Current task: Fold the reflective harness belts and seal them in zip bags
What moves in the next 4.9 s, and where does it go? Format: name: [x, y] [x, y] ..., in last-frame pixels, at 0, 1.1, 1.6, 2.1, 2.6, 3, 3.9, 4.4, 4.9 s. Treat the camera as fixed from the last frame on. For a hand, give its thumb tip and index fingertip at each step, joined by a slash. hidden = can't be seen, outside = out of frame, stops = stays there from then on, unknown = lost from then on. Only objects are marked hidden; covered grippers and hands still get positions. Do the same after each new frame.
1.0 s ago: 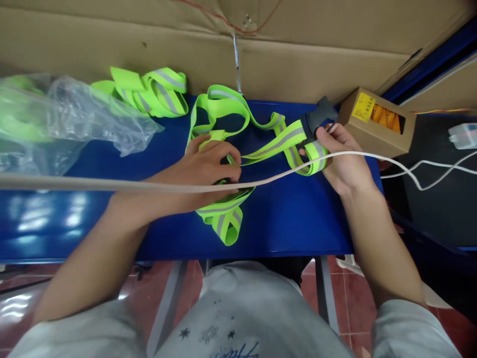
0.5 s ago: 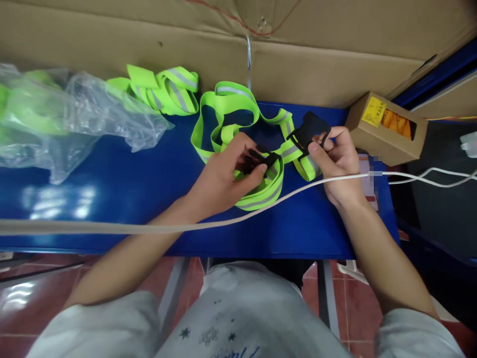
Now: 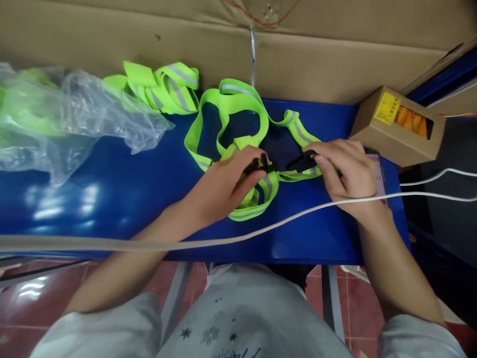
neon green reflective harness belt with black buckle: [246, 149] [247, 157] [251, 160] [262, 166] [260, 158] [260, 160] [329, 75] [295, 77] [318, 100]
left hand: [262, 174]/[266, 163] [260, 205]/[256, 200] [271, 214]/[263, 204] [273, 235]/[280, 150] [266, 173]/[266, 149] [244, 158]/[245, 144] unknown
right hand: [318, 160]/[302, 153] [288, 191]/[269, 193] [275, 195]/[267, 189] [298, 179]/[297, 164] [279, 201]/[283, 145] [294, 182]/[282, 167] unknown

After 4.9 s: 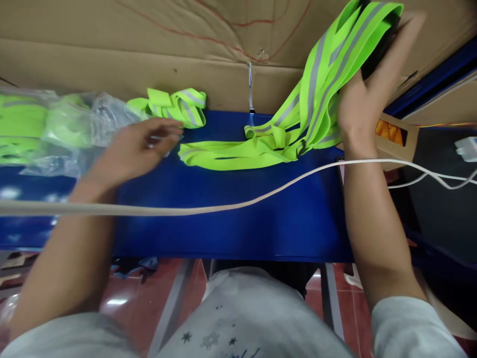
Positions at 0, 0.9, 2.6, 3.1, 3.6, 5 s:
neon green reflective harness belt with black buckle: [302, 114] [294, 117] [310, 131] [303, 133] [302, 127] [283, 135]
left hand: [188, 145]/[190, 132] [235, 126]/[233, 111] [253, 199]/[260, 181] [185, 190]/[186, 191] [190, 185]/[186, 181] [181, 164]/[189, 163]
right hand: [336, 51]/[338, 31] [334, 64]/[347, 44] unknown

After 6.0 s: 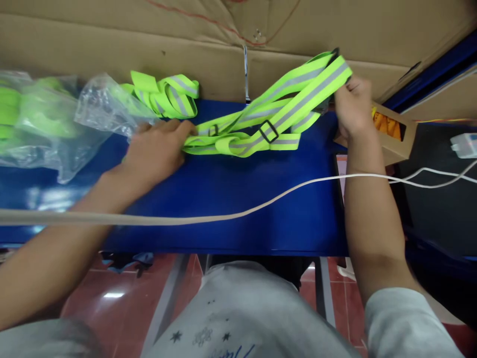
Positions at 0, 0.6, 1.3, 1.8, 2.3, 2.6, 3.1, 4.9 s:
neon green reflective harness belt with black buckle: [265, 121] [239, 136] [227, 136] [227, 136] [221, 146] [207, 147] [220, 135] [236, 148]
left hand: [190, 152]/[199, 133] [274, 173]/[284, 137] [244, 147]/[245, 131] [250, 170]/[252, 155] [286, 163]/[283, 144] [270, 167]/[263, 154] [255, 157]/[262, 149] [279, 109]/[269, 112]
right hand: [323, 76]/[324, 86] [309, 96]/[303, 104] [304, 108]/[306, 102] [300, 107]/[307, 99] [295, 118]/[297, 98] [282, 139]/[281, 111] unknown

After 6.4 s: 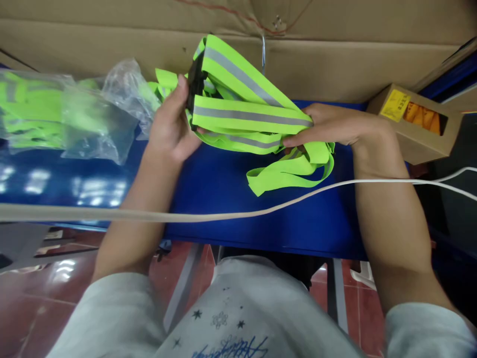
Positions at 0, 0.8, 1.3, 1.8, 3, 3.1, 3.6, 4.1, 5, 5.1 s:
neon green reflective harness belt with black buckle: [257, 121] [224, 113] [194, 104] [203, 120] [245, 147] [245, 146] [233, 144] [238, 147] [246, 138] [247, 137]
left hand: [181, 65]/[205, 84] [91, 23]/[86, 78] unknown
right hand: [282, 149]/[282, 148] [294, 165]/[269, 149] [286, 173]/[273, 155] [316, 119]/[302, 119] [317, 86]/[312, 77] [323, 83]/[315, 85] [315, 103]/[310, 107] [305, 112]/[308, 108] [351, 67]/[342, 82] [345, 80]/[343, 77]

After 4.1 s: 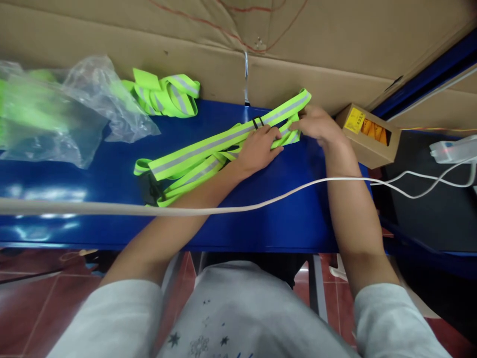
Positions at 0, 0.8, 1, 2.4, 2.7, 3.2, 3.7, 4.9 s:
neon green reflective harness belt with black buckle: [221, 151] [230, 143] [231, 142] [226, 146] [227, 148] [223, 153] [224, 154] [228, 157]
left hand: [279, 148]/[279, 139] [289, 145]/[282, 139] [290, 146]/[285, 140] [289, 146]/[284, 139] [294, 152]/[294, 143] [286, 114]/[282, 121] [282, 116]/[288, 93] [275, 136]/[280, 132]
right hand: [284, 121]/[287, 118] [320, 87]/[313, 98] [316, 97]/[314, 94] unknown

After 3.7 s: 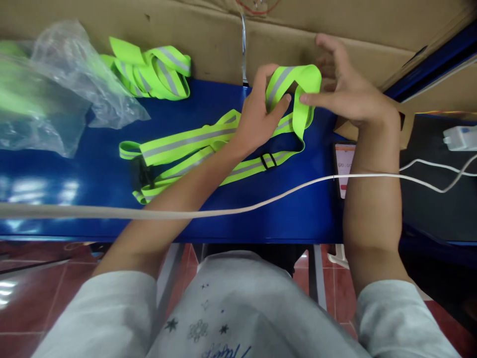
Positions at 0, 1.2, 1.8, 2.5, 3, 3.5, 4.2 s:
neon green reflective harness belt with black buckle: [221, 141] [225, 144] [236, 148] [230, 159] [232, 158] [244, 150] [256, 150]
left hand: [286, 96]/[292, 69] [277, 121]/[282, 116] [219, 168]/[205, 118] [204, 207]/[197, 170] [212, 200]/[201, 165] [230, 209]/[224, 167] [213, 239]/[213, 212]
right hand: [300, 101]/[308, 42] [319, 92]/[316, 79] [291, 154]/[281, 122] [265, 123]/[264, 111] [259, 116]/[260, 95] [251, 169]/[243, 134] [249, 237]/[239, 218]

